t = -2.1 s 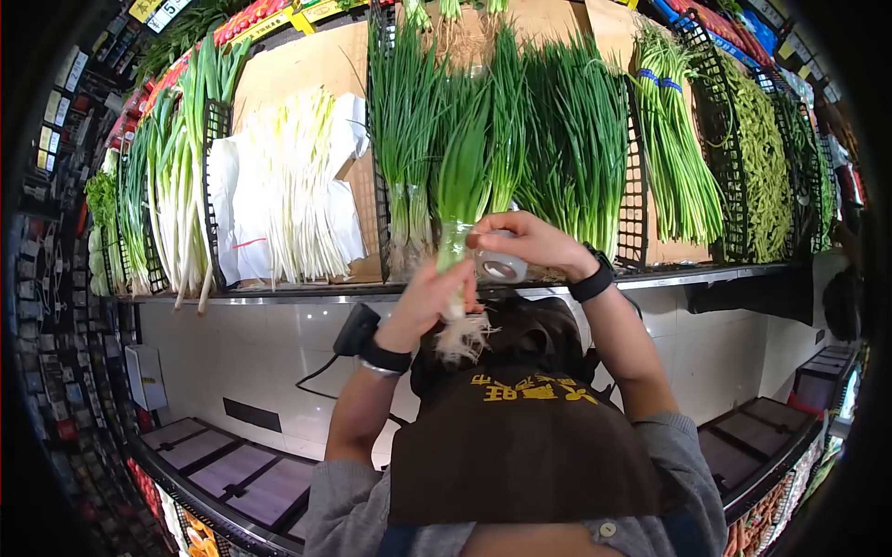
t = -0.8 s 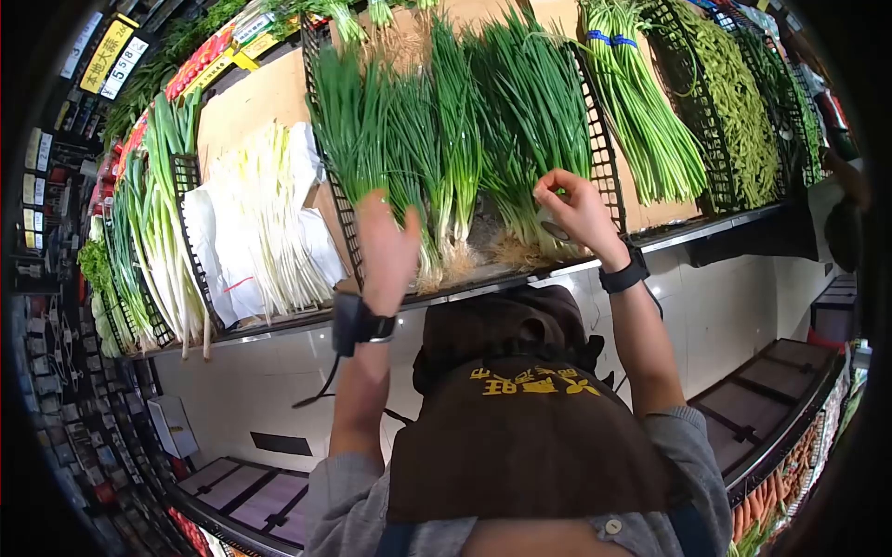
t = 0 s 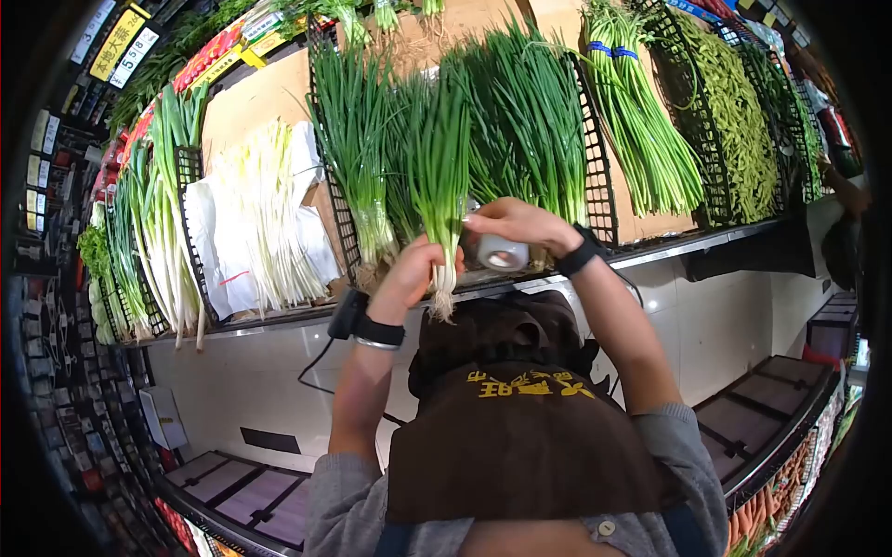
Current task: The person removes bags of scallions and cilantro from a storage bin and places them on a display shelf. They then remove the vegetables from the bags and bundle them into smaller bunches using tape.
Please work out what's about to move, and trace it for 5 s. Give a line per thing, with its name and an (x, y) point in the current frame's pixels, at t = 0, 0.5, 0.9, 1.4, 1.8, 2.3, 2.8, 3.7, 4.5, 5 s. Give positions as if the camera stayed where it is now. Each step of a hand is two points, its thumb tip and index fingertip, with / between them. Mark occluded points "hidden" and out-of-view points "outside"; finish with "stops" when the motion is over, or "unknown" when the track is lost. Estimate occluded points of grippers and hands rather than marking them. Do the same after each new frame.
clear tape roll: (502, 252) (468, 266) (471, 275) (469, 272) (466, 265) (476, 254) (491, 263) (485, 268) (604, 223) (597, 244)
bunch of scallions: (442, 181) (427, 173) (431, 196) (429, 195) (415, 195) (416, 188) (452, 178) (421, 179) (396, 158) (412, 154)
left hand: (445, 257)/(459, 241) (448, 251)/(430, 250) (405, 231)/(444, 249) (407, 243)/(423, 260) (447, 281)/(451, 277) (460, 265)/(447, 247) (456, 255)/(450, 264) (469, 245)/(441, 218) (421, 207)/(386, 185) (530, 230)/(528, 228)
right hand: (467, 225)/(475, 232) (421, 238)/(448, 258) (446, 240)/(441, 259) (440, 240)/(435, 250) (427, 245)/(449, 250) (442, 245)/(457, 245) (466, 232)/(467, 236) (456, 239)/(460, 247) (600, 183)/(595, 194) (561, 252)/(569, 252)

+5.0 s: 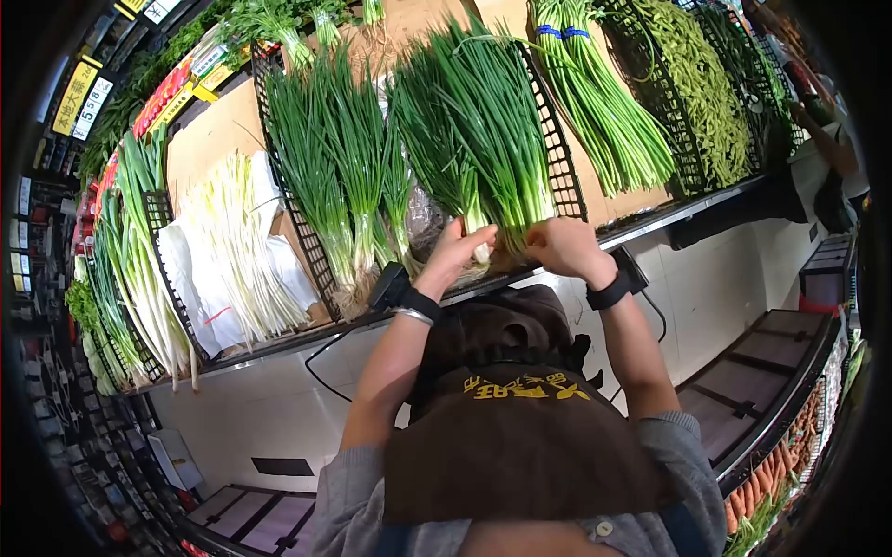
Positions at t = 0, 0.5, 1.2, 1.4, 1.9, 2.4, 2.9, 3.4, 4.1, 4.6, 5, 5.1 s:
clear tape roll: (564, 236) (560, 258) (551, 260) (517, 265) (542, 260) (514, 269) (540, 257) hidden hidden (514, 233) (477, 235) (469, 242)
bunch of scallions: (453, 160) (466, 157) (398, 113) (454, 155) (430, 162) (442, 166) (448, 167) (392, 155) (404, 161) (449, 167) (421, 175) (416, 173)
left hand: (495, 230)/(494, 227) (513, 229)/(514, 220) (434, 176)/(438, 176) (463, 214)/(468, 210) (425, 205)/(453, 211) (455, 221)/(462, 219) (461, 225)/(456, 236) (406, 195)/(415, 206) (436, 223)/(421, 216) (472, 218)/(478, 220) (439, 232)/(435, 238) (441, 234)/(435, 231)
right hand: (529, 248)/(538, 246) (526, 243)/(519, 239) (510, 240)/(509, 235) (476, 246)/(492, 237) (523, 235)/(508, 223) (492, 248)/(483, 240) (518, 243)/(506, 230) (532, 240)/(537, 236) (500, 218)/(504, 215) (473, 218)/(485, 221) (476, 233)/(452, 200) (467, 242)/(445, 201)

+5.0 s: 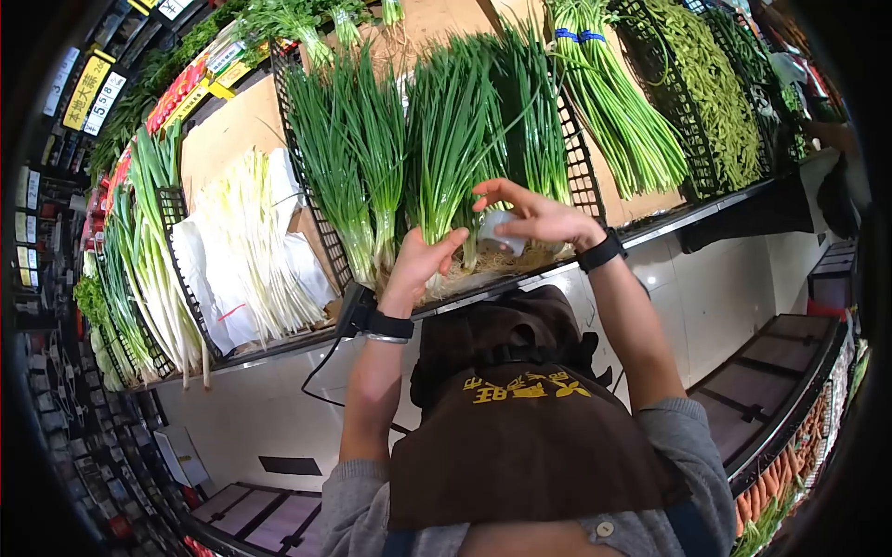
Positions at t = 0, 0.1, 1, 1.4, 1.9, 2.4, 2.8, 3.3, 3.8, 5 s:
clear tape roll: (502, 234) (494, 240) (484, 250) (502, 250) (498, 257) (502, 267) (492, 258) (528, 243) (558, 230) hidden
bunch of scallions: (443, 174) (438, 172) (458, 165) (458, 167) (463, 177) (479, 182) (438, 184) (311, 153) (343, 184) (343, 184)
bunch of scallions: hidden hidden hidden hidden hidden hidden hidden (457, 154) (457, 162) (399, 154)
left hand: (464, 231)/(459, 236) (466, 233)/(459, 230) (453, 254)/(426, 209) (450, 237)/(442, 213) (462, 248)/(475, 256) (467, 279)/(491, 287) (464, 244)/(465, 247) (353, 200)/(339, 190) (476, 224)/(452, 216) (454, 202)/(444, 212)
right hand: (501, 231)/(477, 199) (492, 241)/(470, 200) (448, 222)/(463, 230) (471, 230)/(479, 226) (467, 235)/(483, 246) (484, 241)/(468, 247) (459, 245)/(466, 248) (506, 193)/(508, 199) (539, 198)/(543, 207) (527, 102)/(532, 95)

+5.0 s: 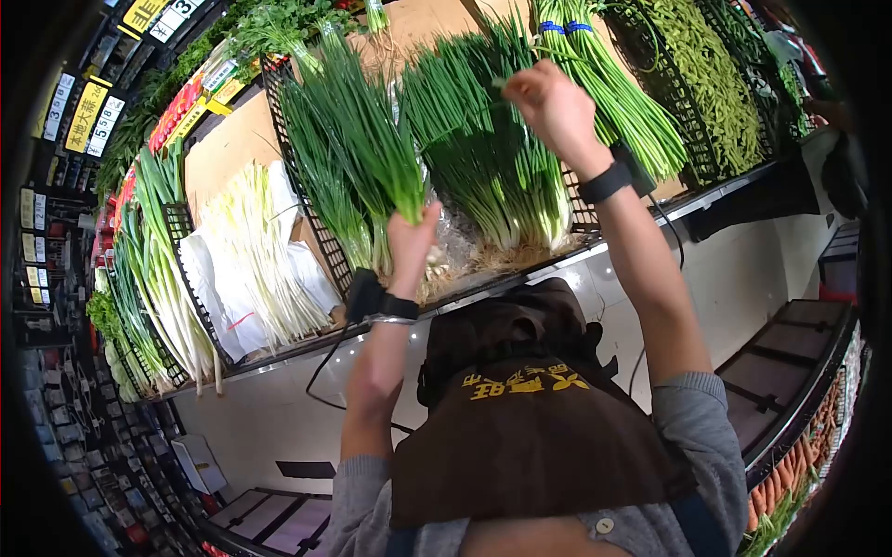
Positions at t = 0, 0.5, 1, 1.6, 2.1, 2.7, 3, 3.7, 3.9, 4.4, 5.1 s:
clear tape roll: hidden hidden (527, 259) hidden hidden (487, 234) (488, 244) (492, 235) (493, 231) (496, 223) (480, 246)
bunch of scallions: (389, 160) (439, 176) (423, 171) (438, 158) (363, 194) (417, 179) (425, 172) (414, 192) (365, 197) (430, 166) (441, 166)
left hand: (444, 204)/(437, 214) (465, 230)/(464, 232) (454, 217)/(449, 222) (467, 233)/(449, 229) (374, 246)/(397, 220) (472, 233)/(457, 226) (469, 229)/(450, 219) (435, 260)/(428, 260) (402, 252)/(397, 254) (471, 222)/(458, 217) (446, 256)/(421, 222)
right hand: (507, 100)/(512, 92) (548, 177)/(565, 153) (491, 226)/(498, 235) (457, 201)/(455, 186) (495, 136)/(513, 113) (492, 251)/(464, 202) (484, 252)/(469, 208) (502, 112)/(505, 109) (551, 116)/(563, 82) (495, 206)/(462, 161) (445, 222)/(466, 223)

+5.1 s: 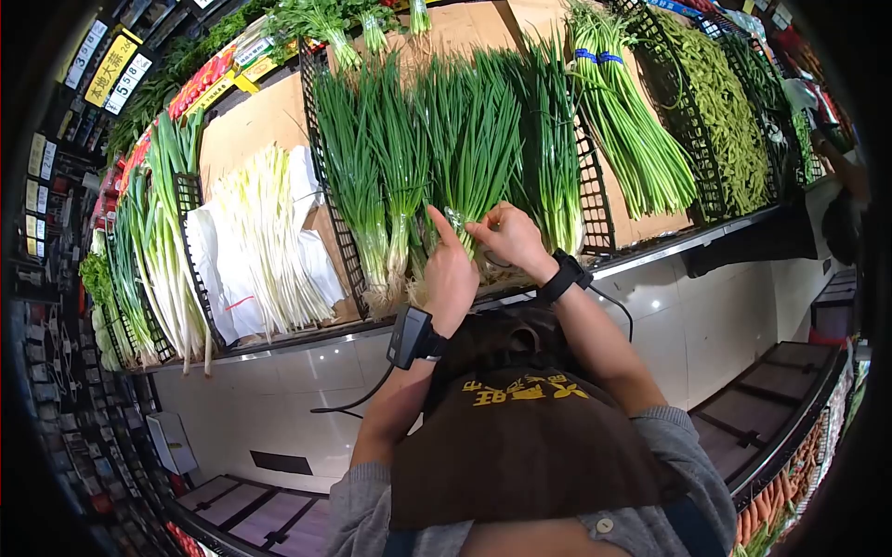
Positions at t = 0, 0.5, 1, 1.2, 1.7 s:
clear tape roll: (499, 256) (502, 278) (490, 266) (502, 279) (495, 254)
bunch of scallions: (470, 174) (473, 193) (456, 196) (463, 196) (447, 178)
left hand: (465, 262)/(444, 225) (447, 237)/(469, 237) (466, 272)/(469, 276) (444, 278)/(469, 285) (464, 224)/(467, 226)
right hand: (468, 228)/(486, 233) (479, 237)/(474, 239) (460, 248)/(470, 250) (478, 249)/(466, 254) (467, 227)/(475, 231)

